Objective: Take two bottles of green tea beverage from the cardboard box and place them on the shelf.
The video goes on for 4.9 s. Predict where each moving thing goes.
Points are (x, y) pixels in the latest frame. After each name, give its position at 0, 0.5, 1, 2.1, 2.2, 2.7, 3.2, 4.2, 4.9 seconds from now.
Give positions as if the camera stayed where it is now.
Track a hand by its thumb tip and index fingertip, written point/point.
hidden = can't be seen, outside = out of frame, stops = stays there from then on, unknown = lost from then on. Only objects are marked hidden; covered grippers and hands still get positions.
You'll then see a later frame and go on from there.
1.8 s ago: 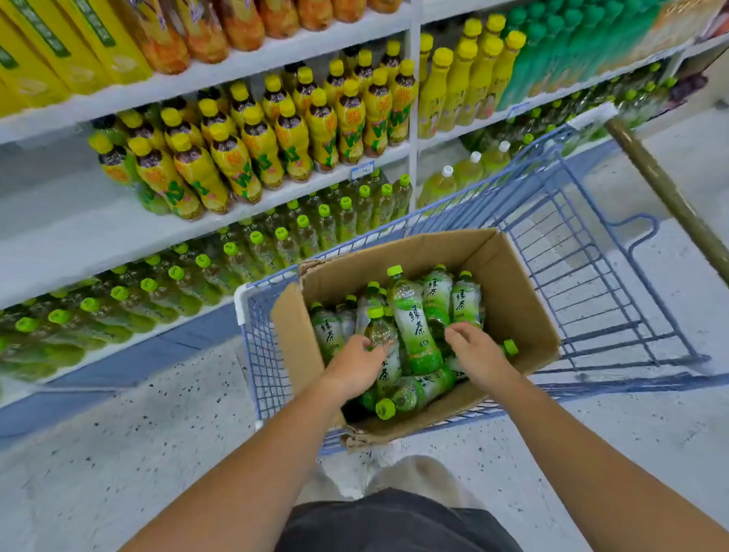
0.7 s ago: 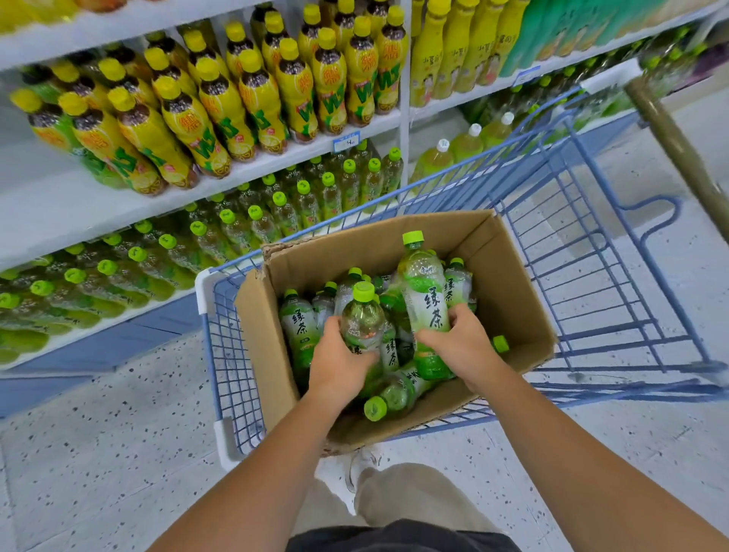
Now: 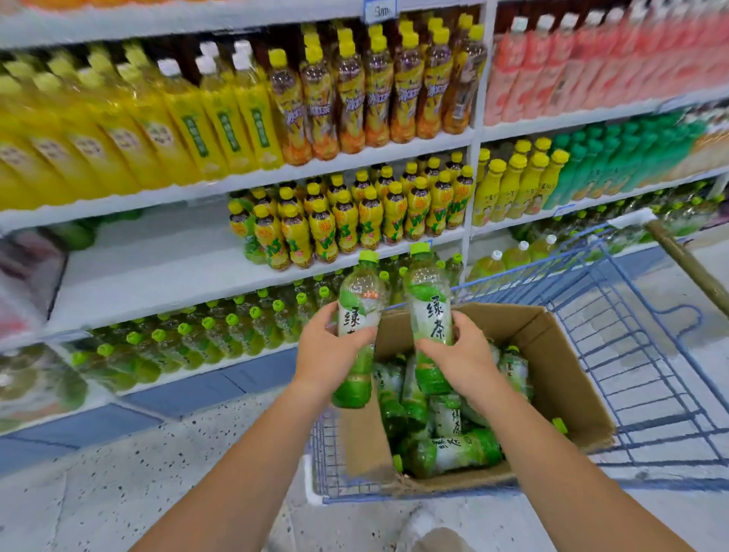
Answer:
green tea bottle: (359, 330) (92, 324) outside (74, 265) (78, 264) (85, 264) (87, 228) (88, 211) (84, 210)
green tea bottle: (431, 319) (186, 301) (15, 268) (123, 258) (127, 257) (123, 260) (120, 220) (111, 206) (111, 202)
left hand: (375, 329)/(354, 304) (121, 319)/(103, 292) outside (94, 266)/(74, 255) (97, 264)/(76, 255) (112, 285)/(93, 273) (110, 252)/(98, 244) (106, 229)/(94, 232) (104, 234)/(95, 235)
right hand: (416, 338)/(428, 322) (198, 322)/(204, 303) (40, 301)/(59, 279) (129, 275)/(132, 259) (131, 274)/(135, 258) (136, 281)/(138, 267) (130, 241)/(134, 230) (124, 226)/(122, 217) (126, 224)/(133, 211)

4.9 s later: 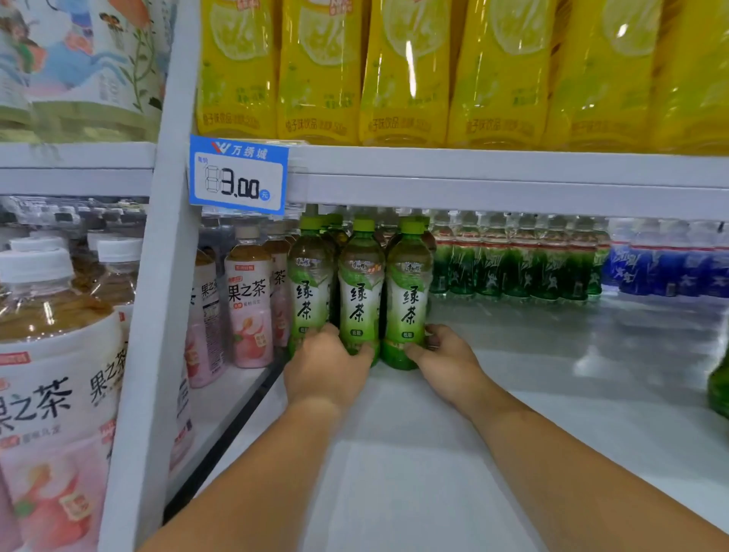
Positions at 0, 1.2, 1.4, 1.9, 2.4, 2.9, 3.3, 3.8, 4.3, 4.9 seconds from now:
green tea bottle: (361, 294) (378, 309) stops
green tea bottle: (407, 294) (434, 307) stops
left hand: (367, 347)/(345, 346) outside unknown

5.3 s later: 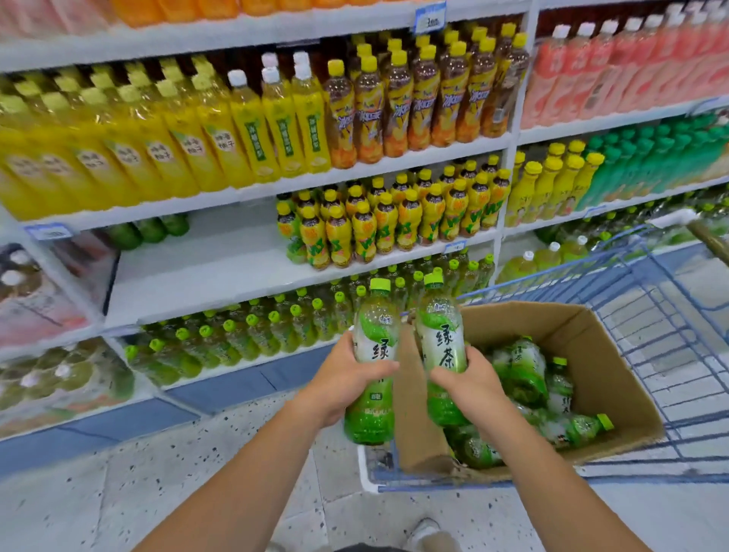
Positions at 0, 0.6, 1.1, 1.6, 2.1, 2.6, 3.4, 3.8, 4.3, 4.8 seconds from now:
green tea bottle: (374, 362) (120, 332) (80, 268) (143, 259) (172, 255) (178, 247) (187, 204) stops
green tea bottle: (441, 348) (205, 314) (164, 262) (197, 257) (217, 246) (214, 240) (212, 199) stops
left hand: (398, 366)/(380, 336) (137, 333)/(132, 315) (98, 262)/(88, 256) (159, 264)/(144, 251) (187, 259)/(173, 248) (198, 265)/(183, 257) (199, 221)/(186, 215) (198, 216)/(185, 212) (200, 216)/(189, 216) (191, 220)/(189, 223)
right hand: (429, 370)/(438, 355) (181, 341)/(203, 319) (146, 283)/(162, 266) (193, 277)/(200, 260) (211, 265)/(216, 249) (217, 266)/(218, 255) (216, 220)/(221, 211) (213, 217)/(217, 208) (214, 215)/(216, 203) (213, 216)/(217, 209)

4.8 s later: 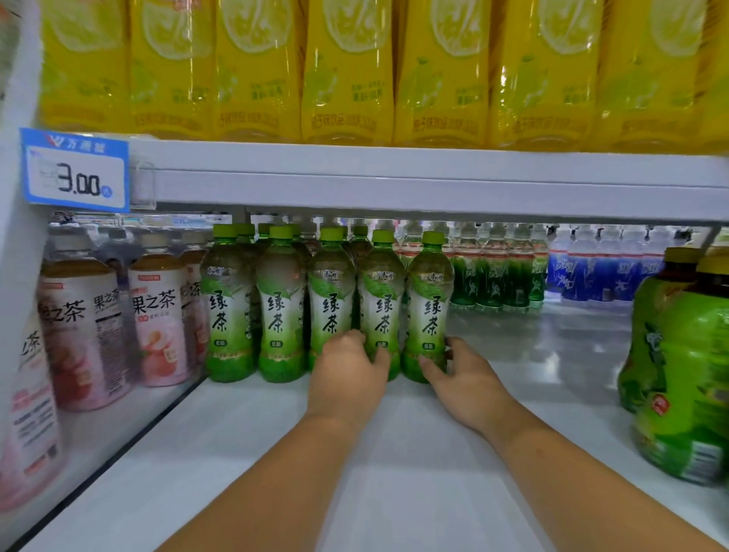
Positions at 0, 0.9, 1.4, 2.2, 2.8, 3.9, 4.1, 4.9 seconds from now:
green tea bottle: (380, 304) (396, 299) stops
green tea bottle: (427, 307) (448, 298) stops
left hand: (381, 344)/(369, 353) (387, 444)/(371, 431) unknown
right hand: (420, 353)/(429, 343) (490, 454)/(482, 449) unknown

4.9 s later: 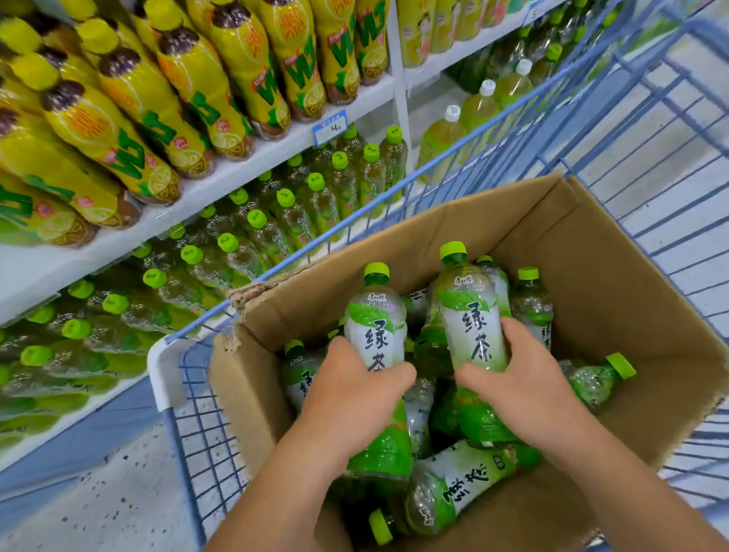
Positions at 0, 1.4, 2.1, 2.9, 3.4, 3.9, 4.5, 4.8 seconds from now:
green tea bottle: (378, 370) outside outside outside outside outside outside outside
green tea bottle: (475, 344) outside outside outside outside outside outside outside
left hand: (404, 373)/(378, 369) outside outside outside outside outside outside outside
right hand: (458, 374)/(466, 347) outside outside outside outside outside outside outside

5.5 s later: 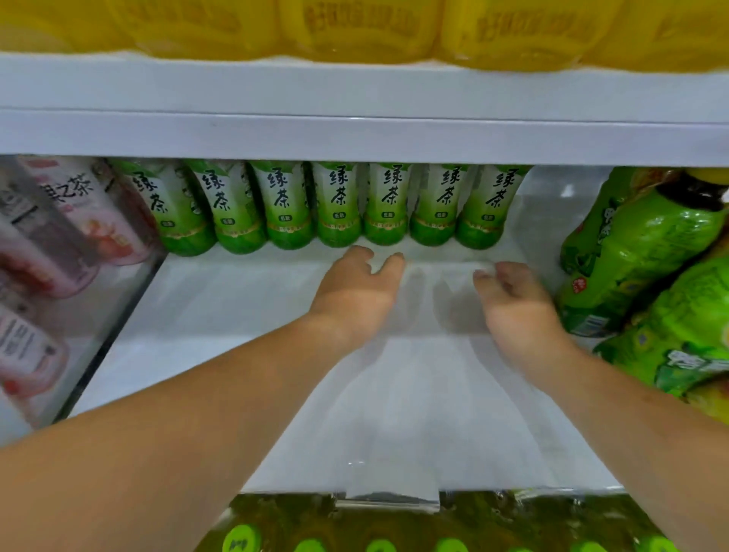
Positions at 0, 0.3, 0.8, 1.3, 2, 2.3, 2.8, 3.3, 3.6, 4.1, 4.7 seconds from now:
left hand: (397, 250)/(373, 246) (358, 289)/(342, 286) (328, 478)/outside unknown
right hand: (476, 271)/(490, 263) (476, 314)/(487, 305) (632, 539)/(593, 484) unknown

